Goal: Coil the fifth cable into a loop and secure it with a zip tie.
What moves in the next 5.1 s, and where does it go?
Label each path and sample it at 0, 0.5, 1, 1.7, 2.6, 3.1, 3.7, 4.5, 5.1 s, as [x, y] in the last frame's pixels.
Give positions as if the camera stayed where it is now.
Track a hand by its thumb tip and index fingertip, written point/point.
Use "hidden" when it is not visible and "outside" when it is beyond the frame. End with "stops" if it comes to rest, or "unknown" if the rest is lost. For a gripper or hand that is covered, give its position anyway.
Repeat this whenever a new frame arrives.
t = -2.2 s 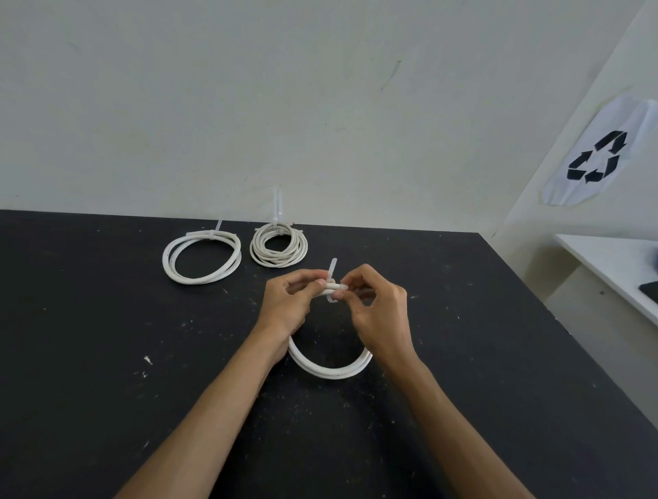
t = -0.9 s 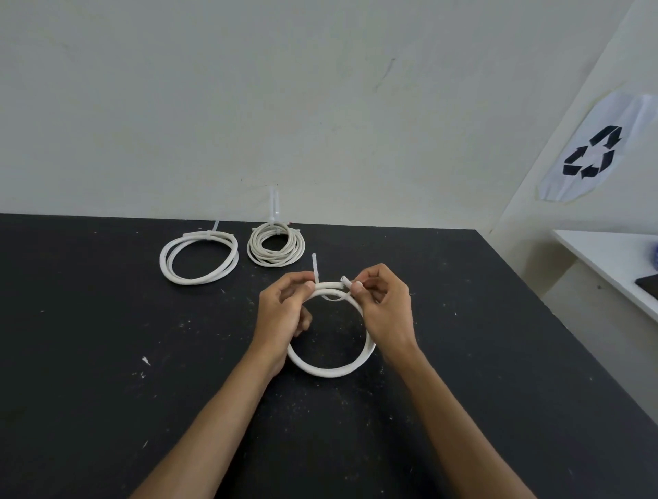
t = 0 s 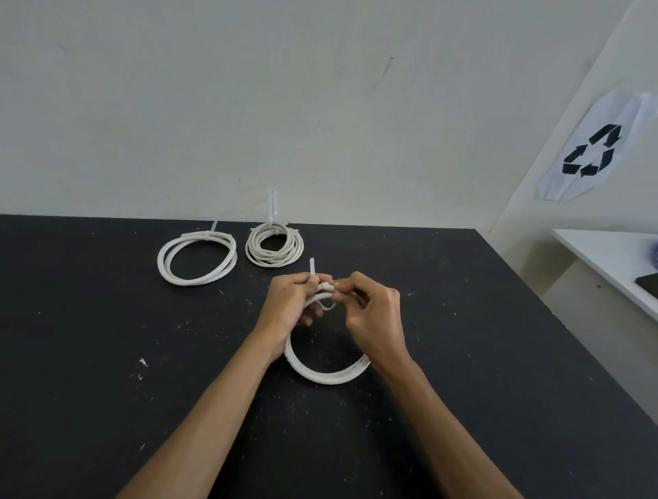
left hand: [314, 280]/[332, 282] [326, 280]/[333, 282] [317, 277]/[330, 277] [315, 275]/[324, 264] [313, 286]/[325, 272] [314, 284]/[328, 275] [319, 281]/[332, 275] stops
right hand: [343, 294]/[339, 294] [339, 295]/[339, 296] [358, 289]/[358, 291] [348, 277]/[350, 280] [344, 282]/[340, 282] [354, 282]/[347, 276] [357, 282]/[351, 274] [349, 282]/[342, 276] [360, 283]/[352, 286]

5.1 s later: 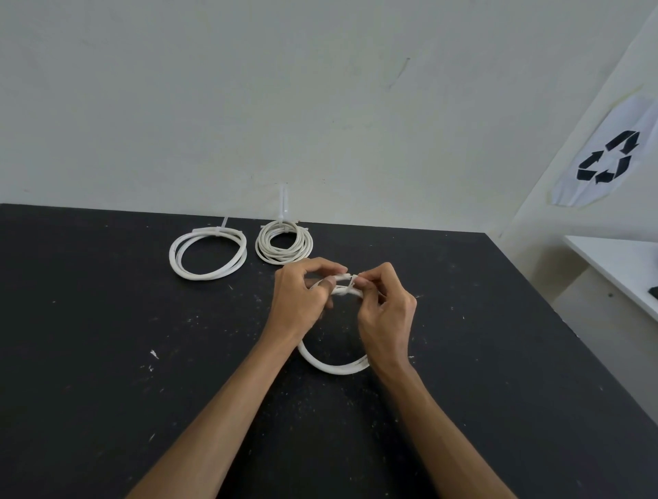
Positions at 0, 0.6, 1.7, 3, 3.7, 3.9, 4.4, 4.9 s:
left hand: [329, 279]/[344, 272] [330, 281]/[344, 276] [335, 286]/[348, 282] [310, 278]/[317, 274] [315, 285]/[317, 275] [324, 284]/[324, 274] [328, 288]/[329, 280] [327, 291]/[332, 283]
right hand: [370, 284]/[362, 286] [373, 287]/[362, 285] [353, 275]/[351, 279] [371, 308]/[370, 293] [373, 309]/[366, 317] [364, 304]/[356, 290] [359, 304]/[350, 294] [346, 291]/[351, 302]

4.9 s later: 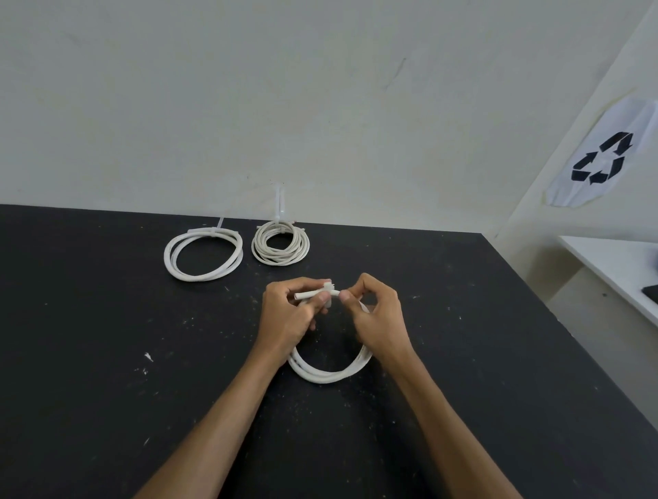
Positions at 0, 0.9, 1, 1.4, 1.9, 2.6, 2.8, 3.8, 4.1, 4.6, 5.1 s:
thick white cable coil: [330, 335] [322, 330] [321, 328] [318, 329] [320, 330] [318, 330] [319, 331] [322, 330] [322, 317] [325, 320] [329, 331]
left hand: [324, 292]/[329, 284] [317, 287]/[320, 286] [315, 286]/[319, 285] [316, 289]/[320, 292] [318, 286]/[321, 291] [312, 291]/[319, 289] [312, 291]/[321, 288] [316, 290]/[326, 289] [318, 274]/[326, 273] [318, 277]/[332, 273] [323, 289]/[332, 287]
right hand: [343, 292]/[348, 303] [343, 319]/[341, 310] [340, 333]/[337, 321] [317, 339]/[333, 334] [337, 291]/[336, 297] [332, 282]/[325, 279] [330, 281]/[325, 282] [338, 274]/[331, 277] [343, 260]/[338, 262] [349, 260]/[341, 261] [349, 272]/[342, 272]

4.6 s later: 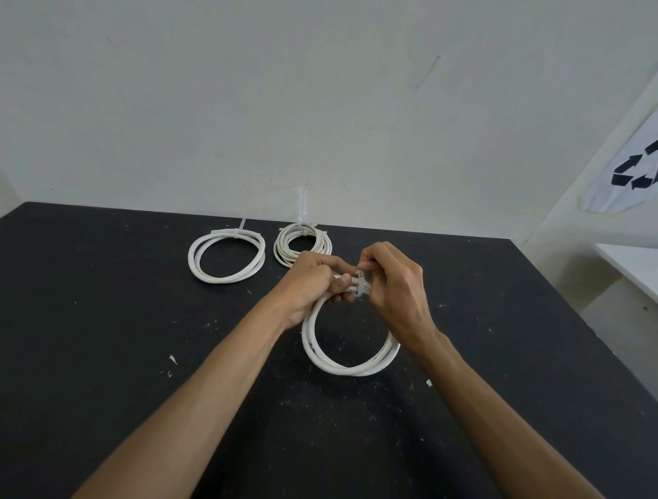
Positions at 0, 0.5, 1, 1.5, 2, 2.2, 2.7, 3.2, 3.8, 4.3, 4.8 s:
thick white cable coil: [351, 328] [354, 341] [350, 341] [348, 342] [349, 345] [350, 348] [351, 348] [349, 349] [351, 350] [350, 348] [345, 347]
left hand: [343, 283]/[358, 280] [348, 296]/[358, 294] [340, 300]/[350, 302] [341, 301]/[351, 304] [344, 302]/[352, 295] [346, 305]/[351, 299] [341, 306]/[350, 306] [353, 302]/[355, 295] [349, 307]/[345, 305] [350, 308]/[347, 304] [340, 295]/[342, 296]
right hand: [376, 267]/[369, 268] [378, 280]/[370, 280] [370, 285]/[362, 290] [368, 287]/[359, 292] [376, 294]/[362, 294] [377, 295]/[362, 294] [368, 295]/[357, 297] [366, 294]/[357, 295] [375, 289]/[366, 289] [359, 271]/[354, 275] [365, 295]/[354, 295]

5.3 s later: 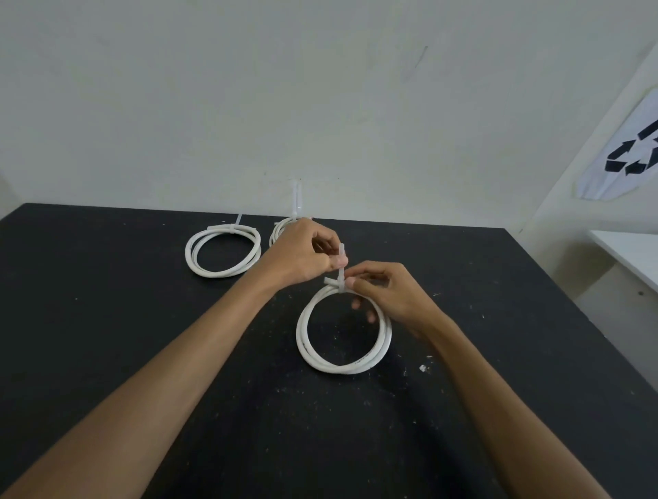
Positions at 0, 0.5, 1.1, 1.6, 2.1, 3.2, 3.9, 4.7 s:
thick white cable coil: [343, 329] [337, 333] [331, 324] [360, 257] [358, 249] [355, 239] [350, 233] [350, 233]
thick white cable coil: [223, 251] [223, 251] [223, 251] [223, 251] [223, 251] [223, 251] [224, 249] [287, 191]
left hand: [344, 260]/[343, 262] [338, 263]/[341, 264] [326, 253]/[328, 252] [287, 263]/[291, 241] [285, 265]/[295, 245] [290, 265]/[289, 241] [208, 259]/[212, 246] [235, 268]/[222, 245]
right hand: [350, 281]/[343, 280] [334, 284]/[333, 282] [353, 304]/[346, 292] [389, 245]/[384, 238] [355, 272]/[351, 265] [359, 260]/[353, 254] [290, 262]/[282, 248] [302, 211]/[297, 210]

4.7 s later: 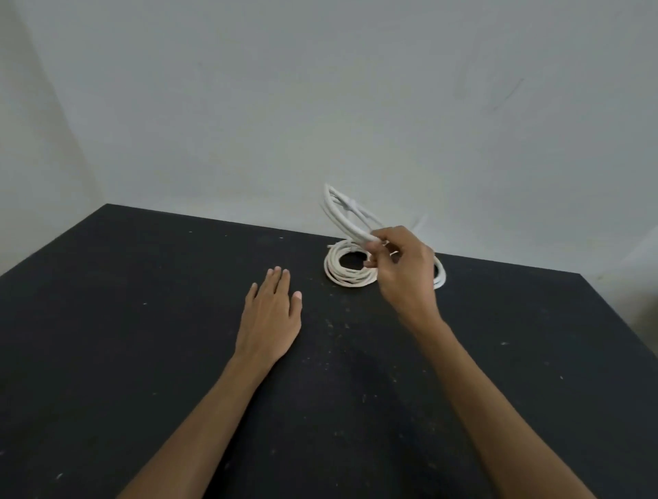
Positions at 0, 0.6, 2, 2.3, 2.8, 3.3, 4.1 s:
thick white cable coil: [359, 219] [422, 265] [417, 271] [418, 277] stops
bunch of thin white cable coils: [353, 262] [353, 262] [353, 262] [353, 263] [346, 254] [396, 250] [429, 267]
left hand: [295, 290]/[283, 265] [358, 280]/[346, 262] [326, 287]/[308, 262] [304, 282]/[288, 258] [304, 282]/[288, 258] [329, 287]/[318, 264] [368, 290]/[364, 267]
right hand: [374, 242]/[369, 240] [454, 296]/[439, 287] [408, 306]/[406, 261] [351, 289]/[349, 272] [347, 273]/[347, 270] [408, 276]/[402, 272] [418, 292]/[429, 294]

